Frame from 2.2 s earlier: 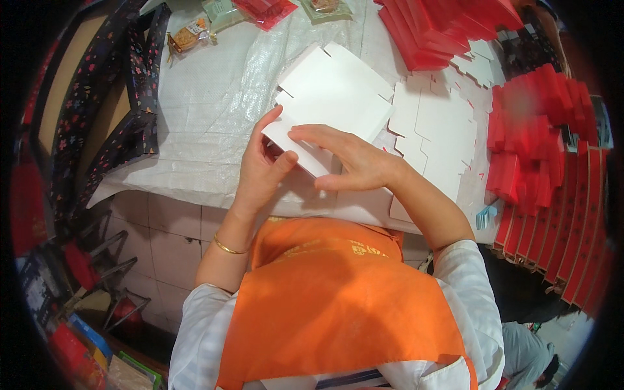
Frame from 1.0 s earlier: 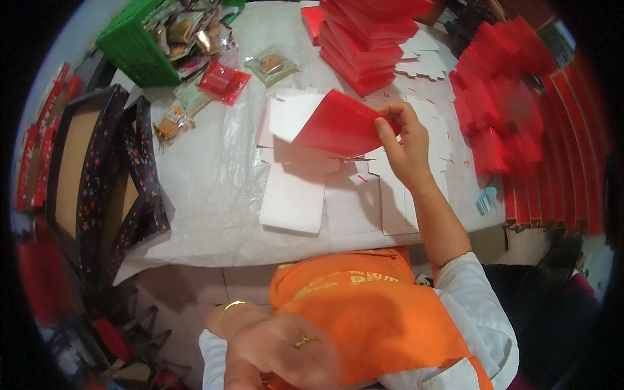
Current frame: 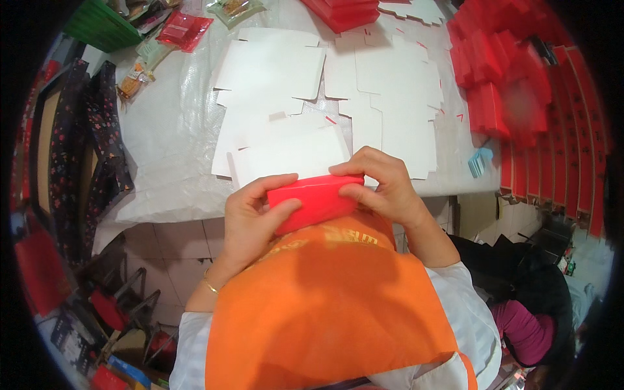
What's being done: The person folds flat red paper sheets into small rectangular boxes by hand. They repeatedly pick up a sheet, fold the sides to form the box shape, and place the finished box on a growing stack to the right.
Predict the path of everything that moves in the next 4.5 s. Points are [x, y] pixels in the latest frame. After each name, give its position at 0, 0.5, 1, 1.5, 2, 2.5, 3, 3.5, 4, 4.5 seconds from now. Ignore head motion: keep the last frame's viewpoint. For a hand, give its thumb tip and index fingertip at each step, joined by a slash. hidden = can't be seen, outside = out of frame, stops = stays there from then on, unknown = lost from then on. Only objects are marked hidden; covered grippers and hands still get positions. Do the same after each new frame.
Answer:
red and white paper box: [307, 187] [297, 192] [297, 185] [298, 179] [293, 184] [295, 183] [295, 184] [297, 186] stops
left hand: [297, 203]/[294, 179] [296, 217]/[296, 208] [291, 202]/[289, 192] [281, 183]/[279, 175] [281, 176]/[278, 162] [283, 178]/[283, 165] [258, 170]/[283, 177] [257, 173]/[279, 184] [257, 175]/[279, 178] [253, 171]/[276, 183]
right hand: [342, 189]/[335, 171] [334, 204]/[329, 199] [291, 118]/[285, 104] [283, 106]/[293, 113] [303, 152]/[288, 147] [308, 158]/[299, 153] [308, 164]/[301, 158] [310, 168]/[299, 165] [314, 178]/[295, 172] [308, 173]/[288, 170]

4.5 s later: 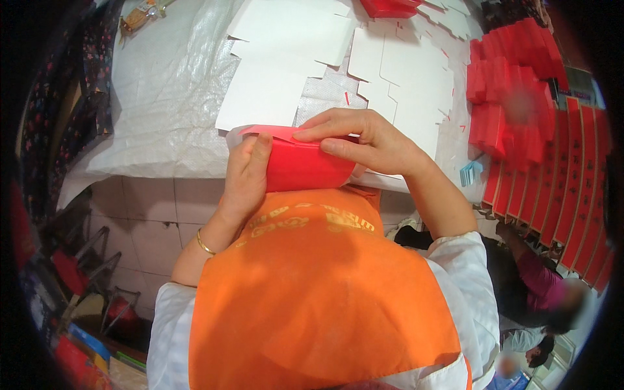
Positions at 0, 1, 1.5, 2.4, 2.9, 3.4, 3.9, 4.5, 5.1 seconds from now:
red and white paper box: [304, 161] [304, 158] [312, 111] [358, 157] [367, 174] [362, 175] [353, 178] [339, 173] [338, 172]
left hand: [260, 132]/[280, 151] [292, 141]/[296, 130] [252, 110]/[233, 73] [310, 95]/[314, 90] [329, 118]/[339, 109] [330, 125]/[344, 113] [325, 124]/[347, 120] [321, 142]/[334, 122] [318, 136]/[331, 126]
right hand: [325, 146]/[303, 138] [328, 141]/[296, 119] [365, 99]/[364, 50] [413, 112]/[414, 98] [427, 133]/[403, 123] [412, 146]/[398, 127] [402, 154]/[385, 132] [383, 148]/[368, 131] [376, 140]/[360, 130]

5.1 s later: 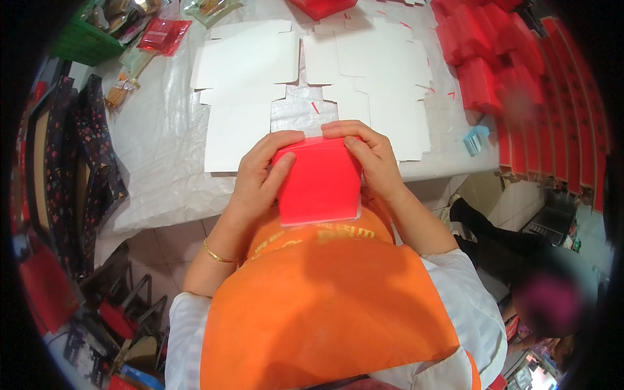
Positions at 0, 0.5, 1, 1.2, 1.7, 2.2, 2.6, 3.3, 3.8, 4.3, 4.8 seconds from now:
red and white paper box: [319, 181] [316, 183] [320, 185] [315, 183] [312, 184] [307, 175] [313, 183] stops
left hand: [289, 154]/[300, 141] [281, 152]/[293, 144] [286, 156]/[292, 144] [274, 154]/[281, 143] [269, 154]/[280, 141] [256, 157]/[258, 124] [265, 160]/[278, 140] [265, 161]/[272, 141] [268, 161]/[270, 138] [270, 164]/[278, 146] [271, 164]/[275, 146]
right hand: [347, 140]/[328, 135] [350, 157]/[327, 146] [353, 165]/[332, 148] [344, 164]/[332, 139] [350, 155]/[333, 134] [354, 153]/[343, 137] [351, 169]/[349, 160] [355, 148]/[349, 137] [358, 151]/[359, 146] [351, 142]/[345, 136] [356, 141]/[359, 147]

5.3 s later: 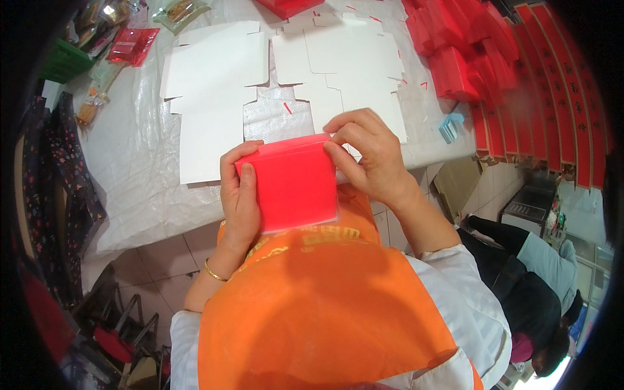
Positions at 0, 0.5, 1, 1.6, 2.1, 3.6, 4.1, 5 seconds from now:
red and white paper box: [293, 183] [294, 182] [294, 187] [296, 189] [306, 162] [297, 188] [295, 190] [286, 181]
left hand: [246, 163]/[253, 149] [247, 163]/[253, 148] [260, 168]/[259, 151] [267, 157]/[279, 150] [248, 144]/[227, 108] [266, 201]/[249, 159] [247, 200]/[257, 165] [227, 171]/[242, 184]
right hand: [331, 145]/[338, 144] [329, 139]/[316, 135] [328, 152]/[311, 144] [312, 155]/[299, 147] [337, 122]/[321, 102] [329, 149]/[308, 136] [325, 149]/[301, 136] [325, 141]/[321, 149]

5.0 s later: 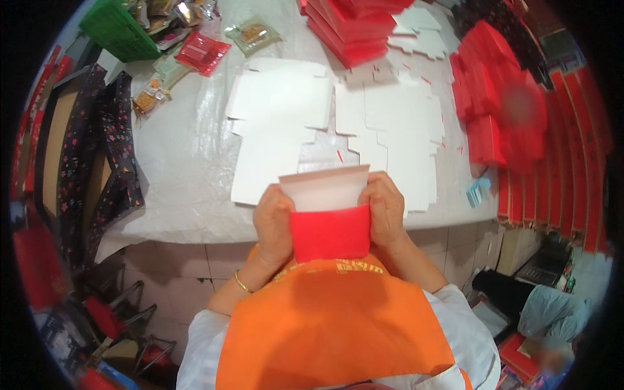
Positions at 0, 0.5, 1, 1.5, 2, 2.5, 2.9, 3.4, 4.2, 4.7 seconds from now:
red and white paper box: [330, 222] [283, 190] [280, 179] [322, 209] [342, 236] [342, 239] [337, 241] [346, 239] [350, 241] [353, 243]
pale green wrapped pastry: [253, 36] [253, 36] [248, 42] [330, 146] [341, 215] [341, 217] [338, 221] [354, 220] hidden hidden
left hand: [282, 203]/[289, 216] [243, 187]/[247, 185] [244, 178]/[247, 175] [284, 191]/[286, 184] [283, 225]/[305, 220] [298, 231]/[309, 226] [289, 233]/[295, 228] [304, 217]/[308, 212] [309, 216]/[322, 205] [320, 212]/[335, 206]
right hand: [369, 194]/[363, 199] [274, 44]/[287, 37] [246, 35]/[258, 27] [332, 161]/[358, 105] [403, 191]/[393, 160] [395, 183]/[361, 168] [395, 189]/[356, 176] [399, 200]/[376, 191] [399, 214]/[383, 200] [396, 220]/[383, 206]

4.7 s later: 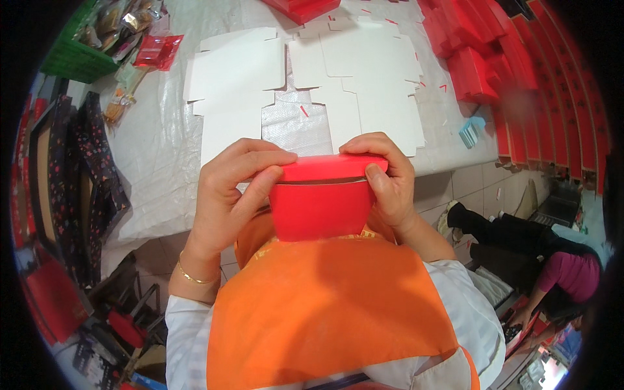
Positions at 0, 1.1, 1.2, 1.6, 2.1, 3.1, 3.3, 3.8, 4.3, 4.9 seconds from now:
red and white paper box: [322, 198] [319, 199] [321, 200] [325, 192] [339, 137] [506, 20] [518, 34] [518, 34] hidden hidden
left hand: [273, 168]/[289, 159] [278, 190]/[294, 169] [289, 191]/[297, 169] [287, 179]/[289, 160] [296, 102]/[298, 89] outside outside [379, 286]/[426, 266] [271, 205]/[285, 175] [266, 205]/[281, 177]
right hand: [368, 166]/[350, 151] [362, 188]/[334, 171] [357, 190]/[333, 173] [356, 178]/[351, 142] [376, 121]/[372, 93] [524, 33]/[519, 38] [532, 51]/[542, 57] [381, 225]/[380, 229] [391, 239]/[391, 243] [367, 228]/[368, 231]

